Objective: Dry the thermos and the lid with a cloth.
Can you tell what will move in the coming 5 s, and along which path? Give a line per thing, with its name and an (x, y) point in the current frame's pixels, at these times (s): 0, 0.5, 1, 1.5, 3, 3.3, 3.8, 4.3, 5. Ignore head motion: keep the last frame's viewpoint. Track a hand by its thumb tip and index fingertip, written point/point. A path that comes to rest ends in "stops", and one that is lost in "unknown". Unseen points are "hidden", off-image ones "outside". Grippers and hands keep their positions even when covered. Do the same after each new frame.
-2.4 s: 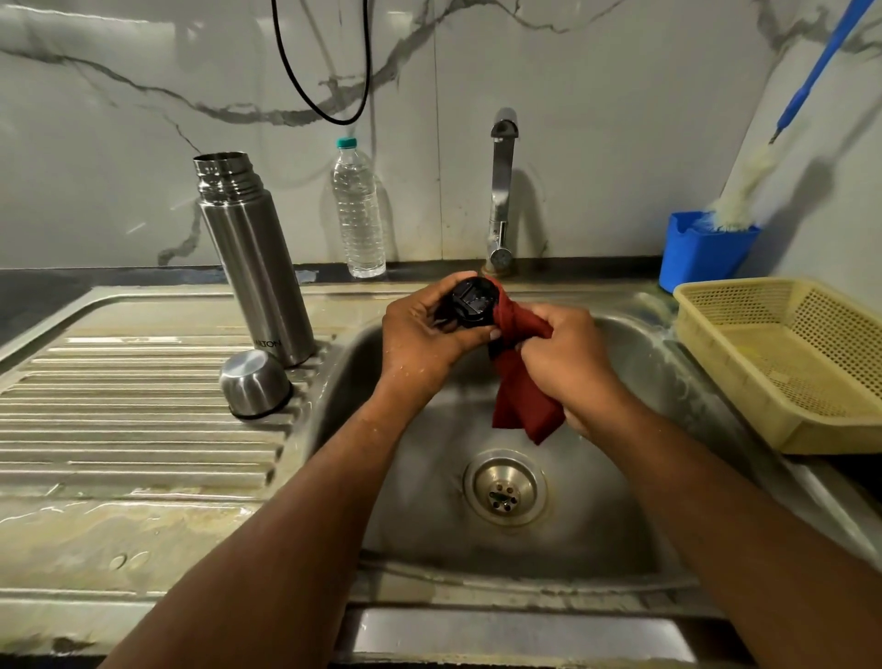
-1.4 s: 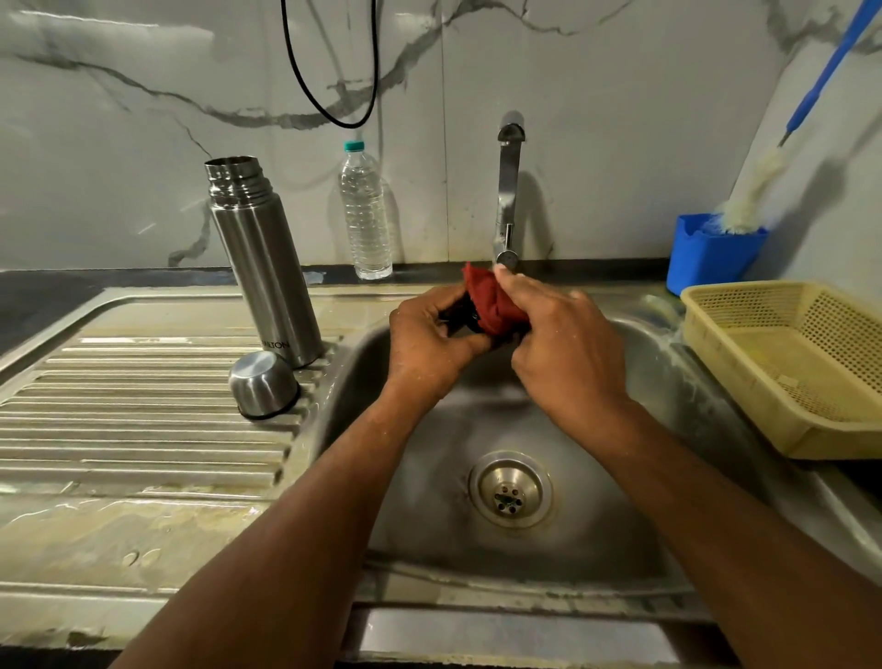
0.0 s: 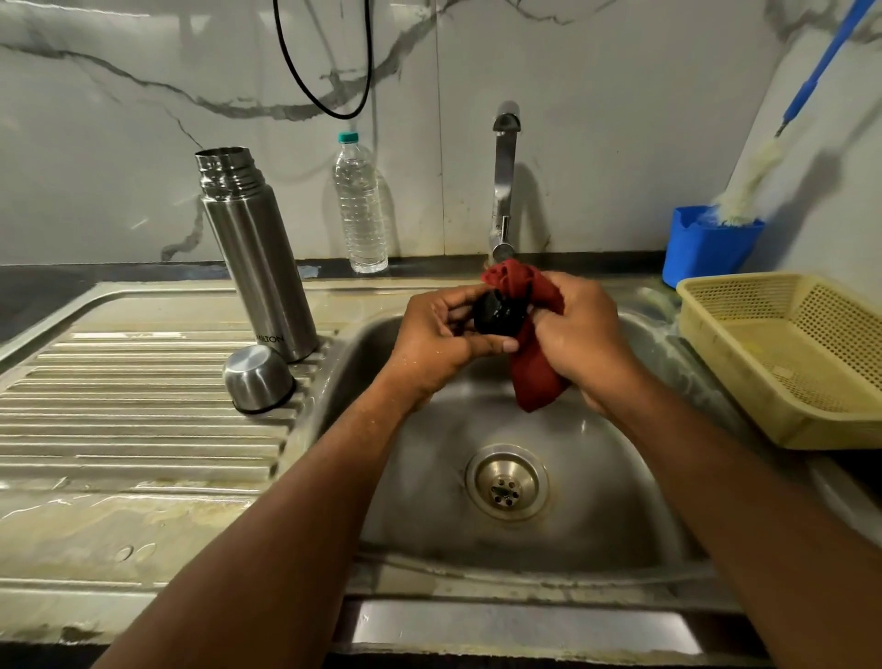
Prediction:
black thermos stopper lid: (498, 312) (491, 303) (487, 297) (459, 306) (468, 297) (445, 282) (450, 294) (471, 287) (492, 298)
red cloth: (532, 331) (532, 332) (533, 333) (513, 334) (513, 321) (499, 338) (499, 341) (516, 328) (536, 363)
left hand: (506, 348)/(499, 294) (506, 336)/(493, 290) (503, 329)/(491, 287) (485, 331)/(459, 289) (492, 323)/(478, 290) (474, 309)/(451, 275) (480, 320)/(448, 282) (492, 319)/(472, 279) (500, 333)/(482, 281)
right hand: (534, 310)/(505, 284) (542, 324)/(508, 280) (538, 325)/(507, 284) (514, 324)/(488, 280) (530, 328)/(504, 272) (504, 333)/(473, 290) (511, 334)/(479, 277) (521, 326)/(491, 277) (542, 345)/(522, 320)

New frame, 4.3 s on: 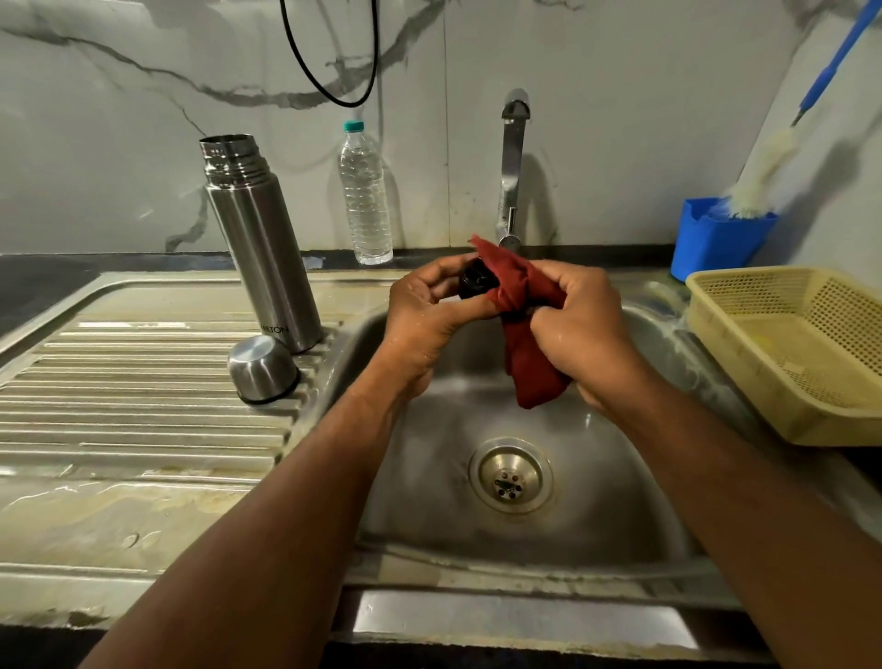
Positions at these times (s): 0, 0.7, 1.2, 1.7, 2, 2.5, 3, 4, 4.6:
black thermos stopper lid: (477, 279) (498, 290) (488, 287) (486, 297) (467, 294) hidden hidden (500, 301) (486, 283)
red cloth: (522, 320) (542, 357) (532, 326) (532, 342) (513, 335) (490, 305) (501, 295) (549, 309) (551, 308)
left hand: (498, 312)/(479, 271) (506, 325)/(488, 273) (507, 325)/(483, 276) (505, 333)/(480, 283) (492, 327)/(469, 280) (503, 325)/(475, 282) (497, 320)/(469, 277) (510, 333)/(491, 284) (501, 311)/(472, 272)
right hand: (528, 318)/(498, 269) (548, 338)/(529, 313) (533, 319)/(504, 271) (537, 325)/(509, 289) (519, 328)/(496, 277) (528, 330)/(494, 271) (531, 320)/(504, 254) (562, 310)/(537, 246) (559, 318)/(547, 253)

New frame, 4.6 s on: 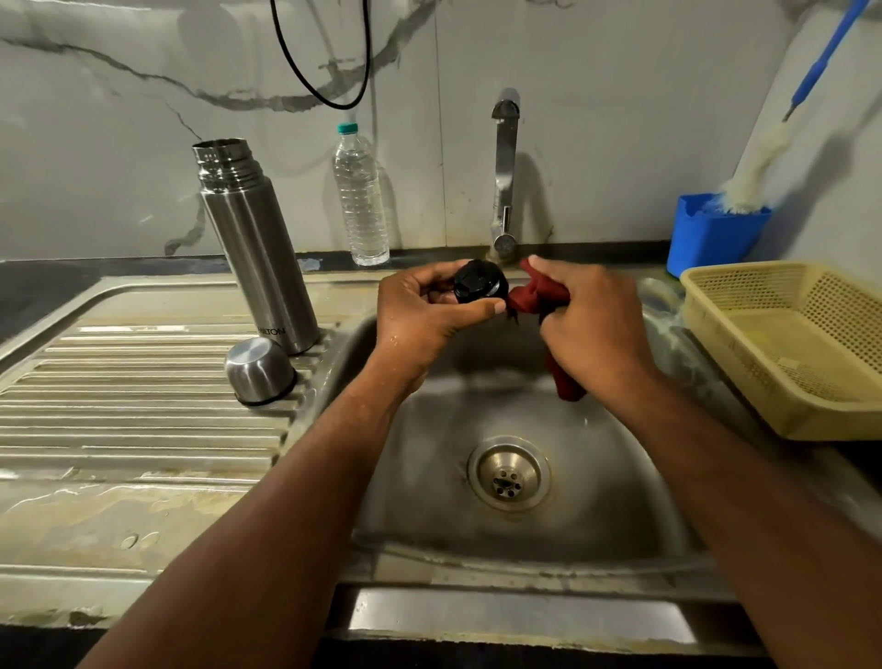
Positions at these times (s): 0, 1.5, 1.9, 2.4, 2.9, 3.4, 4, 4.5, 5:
black thermos stopper lid: (480, 283) (479, 281) (464, 294) (412, 324) (234, 413) (231, 417) stops
red cloth: (544, 306) (512, 332) (519, 341) (500, 350) (490, 368) (487, 365) (495, 338) (484, 333) (503, 352)
left hand: (495, 310)/(466, 271) (488, 304)/(461, 279) (480, 313)/(456, 285) (436, 343)/(393, 317) (263, 433)/(223, 407) (269, 370)/(199, 321) (473, 303)/(473, 320) (444, 282)/(447, 289) (451, 293)/(455, 306)
right hand: (552, 316)/(540, 252) (512, 316)/(509, 283) (518, 328)/(503, 307) (492, 323)/(476, 300) (478, 344)/(466, 325) (478, 344)/(484, 318) (498, 308)/(524, 311) (481, 340)/(494, 314) (504, 325)/(516, 284)

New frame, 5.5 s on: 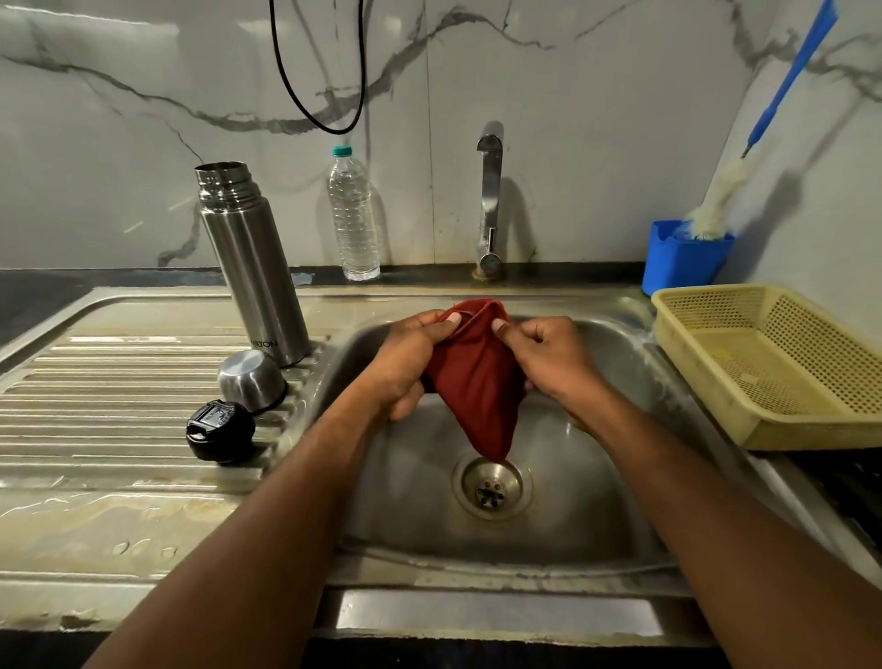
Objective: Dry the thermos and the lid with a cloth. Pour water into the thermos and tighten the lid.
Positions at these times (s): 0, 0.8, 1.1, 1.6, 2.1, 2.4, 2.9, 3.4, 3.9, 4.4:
red cloth: (478, 372) (469, 341) (482, 384) (547, 319) (799, 333) (772, 358) (744, 351) stops
clear plastic water bottle: (353, 217) (353, 217) (353, 217) (353, 217) (353, 217) (353, 217) (353, 217) (353, 217) (356, 219) (389, 233)
teal bottle cap: (342, 150) (342, 150) (342, 150) (342, 150) (342, 150) (342, 150) (342, 150) (342, 150) (343, 151) (371, 147)
left hand: (457, 317)/(466, 328) (432, 301)/(446, 294) (437, 363)/(431, 360) (485, 306)/(491, 284) (717, 289)/(724, 270) (713, 306)/(715, 291) (586, 271)/(569, 236) (391, 208)/(341, 196) (374, 195)/(335, 191) (407, 203)/(366, 193)
right hand: (493, 319)/(513, 364) (482, 364)/(483, 348) (506, 378)/(515, 378) (588, 311)/(602, 308) (817, 357)/(868, 343) (823, 370)/(841, 341) (642, 293)/(662, 277) (394, 262)/(411, 239) (353, 247)/(377, 226) (372, 265)/(410, 231)

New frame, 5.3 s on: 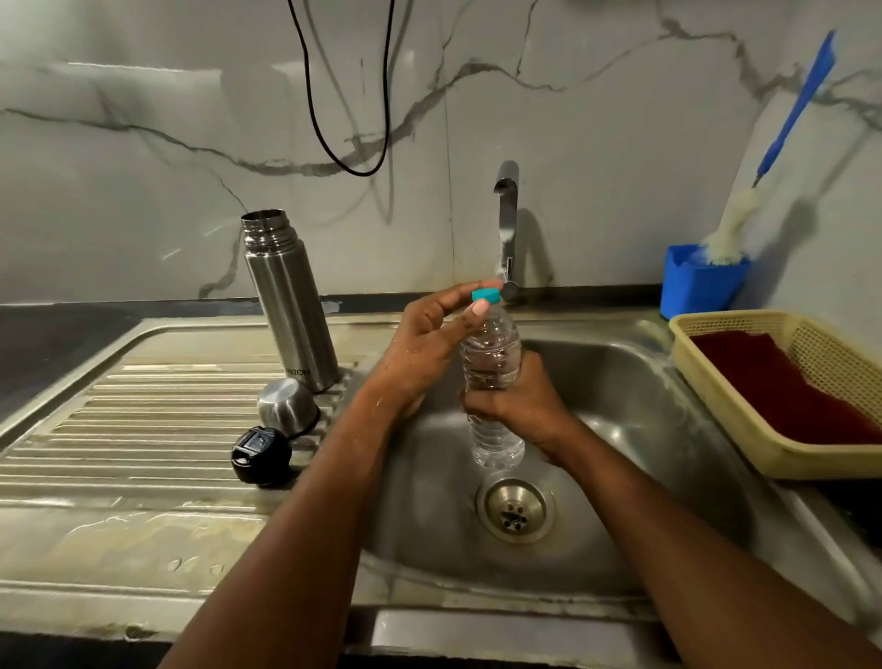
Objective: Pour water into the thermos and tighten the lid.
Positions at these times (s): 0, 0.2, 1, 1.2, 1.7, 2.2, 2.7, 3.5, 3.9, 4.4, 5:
clear plastic water bottle: (492, 379) (494, 383) (495, 375) (497, 374) (492, 378) (491, 381) (492, 384) (493, 383) (508, 372) (541, 314) (551, 204)
teal bottle cap: (485, 295) (487, 300) (475, 303) (481, 307) (459, 311) (323, 425) (263, 531) (264, 539) stops
steel thermos flask: (291, 302) (291, 302) (291, 302) (291, 302) (291, 302) (291, 302) (291, 302) (292, 301) (388, 325) (450, 373) (459, 376)
left hand: (482, 308)/(489, 292) (485, 309)/(496, 297) (496, 305)/(483, 283) (475, 309)/(481, 283) (478, 320)/(461, 298) (335, 451)/(328, 408) (269, 553)/(269, 510) (342, 289)/(270, 265) (425, 325)/(379, 282) (478, 392)/(446, 333) (490, 394)/(456, 334)
right hand: (465, 404)/(469, 382) (466, 403)/(470, 383) (463, 401)/(478, 359) (465, 400)/(481, 357) (461, 406)/(480, 352) (460, 409)/(473, 361) (463, 410)/(477, 360) (463, 411)/(477, 364) (478, 396)/(495, 352) (535, 355)/(543, 299) (552, 200)/(515, 186)

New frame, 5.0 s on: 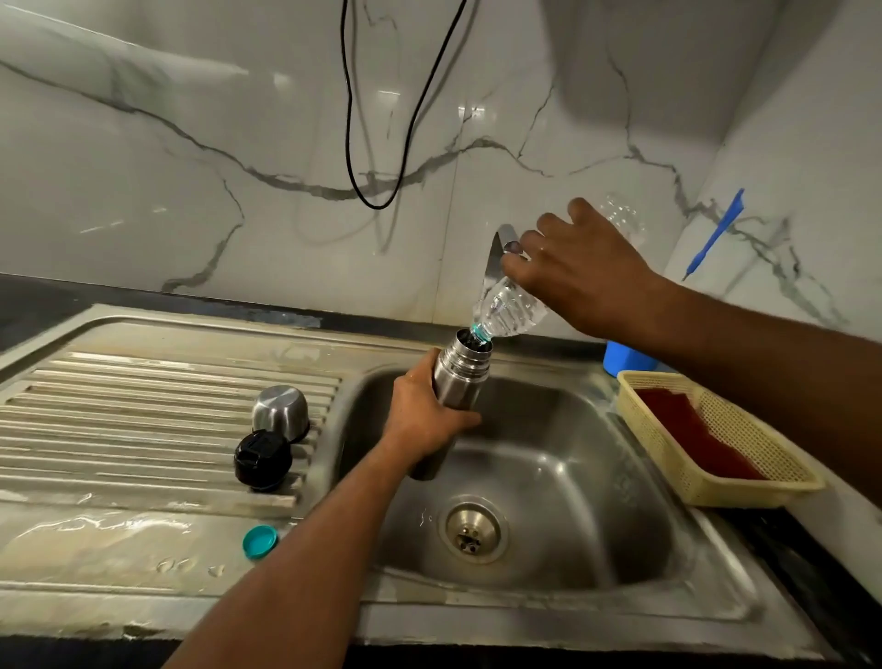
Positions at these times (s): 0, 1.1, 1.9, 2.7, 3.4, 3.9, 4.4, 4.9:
clear plastic water bottle: (558, 269) (538, 241) (542, 236) (518, 230) (520, 215) (527, 202) (548, 280) (504, 386)
steel thermos flask: (451, 400) (443, 397) (441, 394) (437, 391) (434, 391) (432, 389) (428, 388) (420, 377)
left hand: (478, 419)/(452, 363) (473, 413)/(447, 360) (471, 407)/(442, 355) (467, 403)/(439, 354) (462, 403)/(434, 358) (460, 401)/(431, 357) (456, 399)/(426, 352) (450, 385)/(420, 339)
right hand: (559, 267)/(530, 249) (539, 229)/(535, 234) (543, 226)/(553, 243) (511, 222)/(516, 230) (506, 214)/(502, 214) (528, 191)/(519, 186) (556, 293)/(536, 248) (471, 407)/(496, 382)

